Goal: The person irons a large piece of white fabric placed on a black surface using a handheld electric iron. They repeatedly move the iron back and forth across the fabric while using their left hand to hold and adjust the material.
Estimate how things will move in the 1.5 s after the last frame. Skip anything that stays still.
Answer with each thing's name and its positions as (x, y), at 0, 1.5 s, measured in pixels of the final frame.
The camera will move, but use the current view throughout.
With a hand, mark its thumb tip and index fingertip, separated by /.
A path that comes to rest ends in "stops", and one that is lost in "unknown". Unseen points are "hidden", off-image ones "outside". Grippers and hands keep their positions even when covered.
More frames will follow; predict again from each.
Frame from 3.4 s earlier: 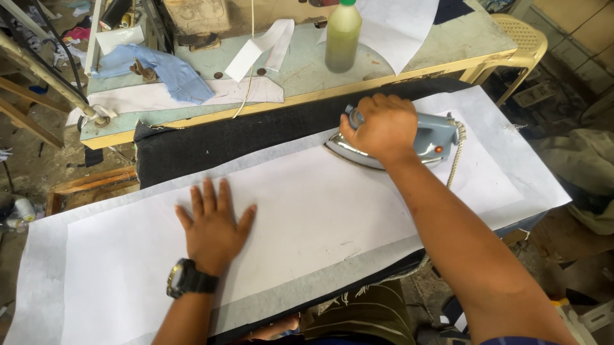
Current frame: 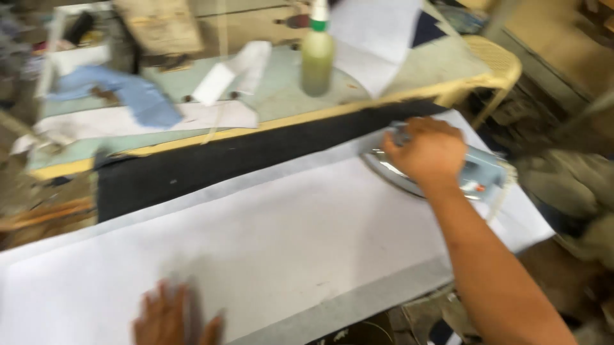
blue and chrome electric iron: (436, 168) (464, 218)
left hand: (219, 316)/(182, 285) (211, 339)/(213, 303)
right hand: (392, 135)/(411, 136) (423, 172)/(444, 183)

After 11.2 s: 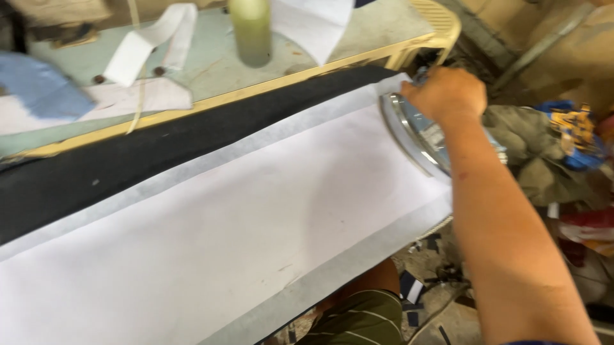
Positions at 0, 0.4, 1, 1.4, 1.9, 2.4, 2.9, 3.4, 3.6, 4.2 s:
blue and chrome electric iron: (436, 132) (425, 136) (396, 145) (378, 146) (356, 147) (349, 184) (321, 157) (333, 139) (339, 146) (321, 140)
large white fabric piece: (168, 259) (160, 274) (187, 265) (174, 273) (174, 267) (138, 297) (131, 312) stops
right hand: (400, 84)/(431, 86) (398, 81)/(431, 79) (361, 94)/(393, 86) (339, 99)/(370, 93) (319, 99)/(351, 88) (299, 150)/(336, 134) (265, 125)/(301, 109) (286, 114)/(313, 99) (296, 134)/(320, 113) (271, 126)/(300, 122)

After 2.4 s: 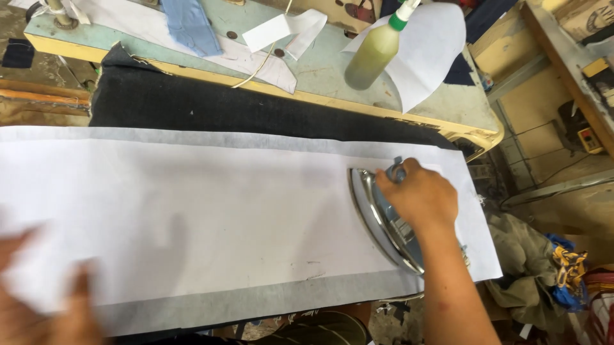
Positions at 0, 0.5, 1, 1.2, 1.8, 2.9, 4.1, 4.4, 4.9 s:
blue and chrome electric iron: (400, 218) (385, 186) (399, 176) (404, 184) (388, 172) (384, 156) (398, 165) (359, 164) (307, 157)
left hand: (152, 261)/(107, 220) (332, 192)/(322, 162) (305, 195)/(285, 156) (275, 195)/(249, 154) (230, 263)/(193, 209) (151, 294)/(132, 271) (148, 300)/(142, 287) (149, 300)/(142, 289) (141, 318)/(131, 299)
right hand: (376, 171)/(404, 173) (357, 138)/(384, 140) (375, 138)/(395, 137) (377, 158)/(397, 151) (354, 141)/(377, 149) (351, 129)/(374, 136) (368, 132)/(389, 142) (327, 132)/(349, 139) (262, 124)/(284, 128)

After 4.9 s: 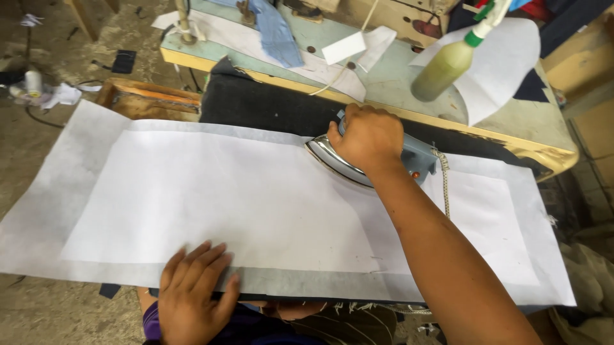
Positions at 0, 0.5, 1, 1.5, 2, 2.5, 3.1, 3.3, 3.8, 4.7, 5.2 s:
blue and chrome electric iron: (372, 155) (356, 149) (326, 141) (311, 137) (305, 141) (349, 152) (287, 143) (311, 147) (401, 159) (423, 212) (423, 214)
large white fabric piece: (297, 213) (297, 213) (289, 214) (302, 213) (303, 218) (303, 212) (313, 216) (323, 212) stops
left hand: (231, 273)/(225, 257) (79, 271)/(99, 278) (108, 253)/(131, 238) (185, 241)/(181, 250) (152, 253)/(160, 243) (94, 255)/(120, 231) (17, 229)/(14, 196) (125, 191)/(114, 166) (313, 181)/(306, 153) (307, 298)/(315, 263) (287, 262)/(290, 266)
right hand: (335, 122)/(353, 127) (314, 119)/(334, 121) (282, 113)/(306, 114) (268, 107)/(289, 110) (258, 108)/(279, 111) (308, 121)/(328, 127) (236, 115)/(253, 113) (262, 118)/(278, 116) (358, 121)/(379, 126) (388, 177)/(410, 189) (387, 179)/(411, 190)

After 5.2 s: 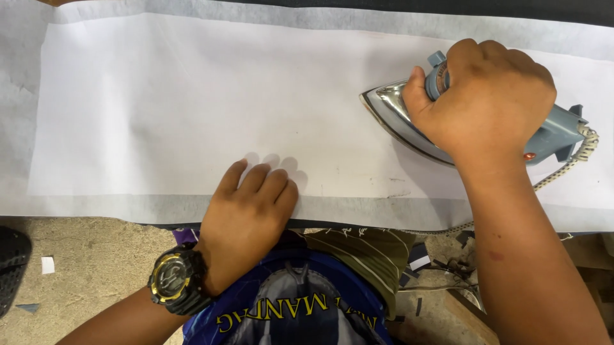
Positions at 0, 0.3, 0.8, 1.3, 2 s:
blue and chrome electric iron: (475, 120) (462, 140) (403, 176) (326, 197) (284, 201)
large white fabric piece: (331, 119) (331, 119) (331, 119) (334, 130) (288, 125)
left hand: (279, 187)/(283, 193) (238, 202)/(248, 187) (107, 230)/(82, 218) (106, 191)/(111, 194) (108, 210)/(124, 182)
right hand: (426, 68)/(462, 83) (412, 90)/(447, 106) (355, 138)/(386, 159) (258, 170)/(295, 162) (187, 199)/(217, 186)

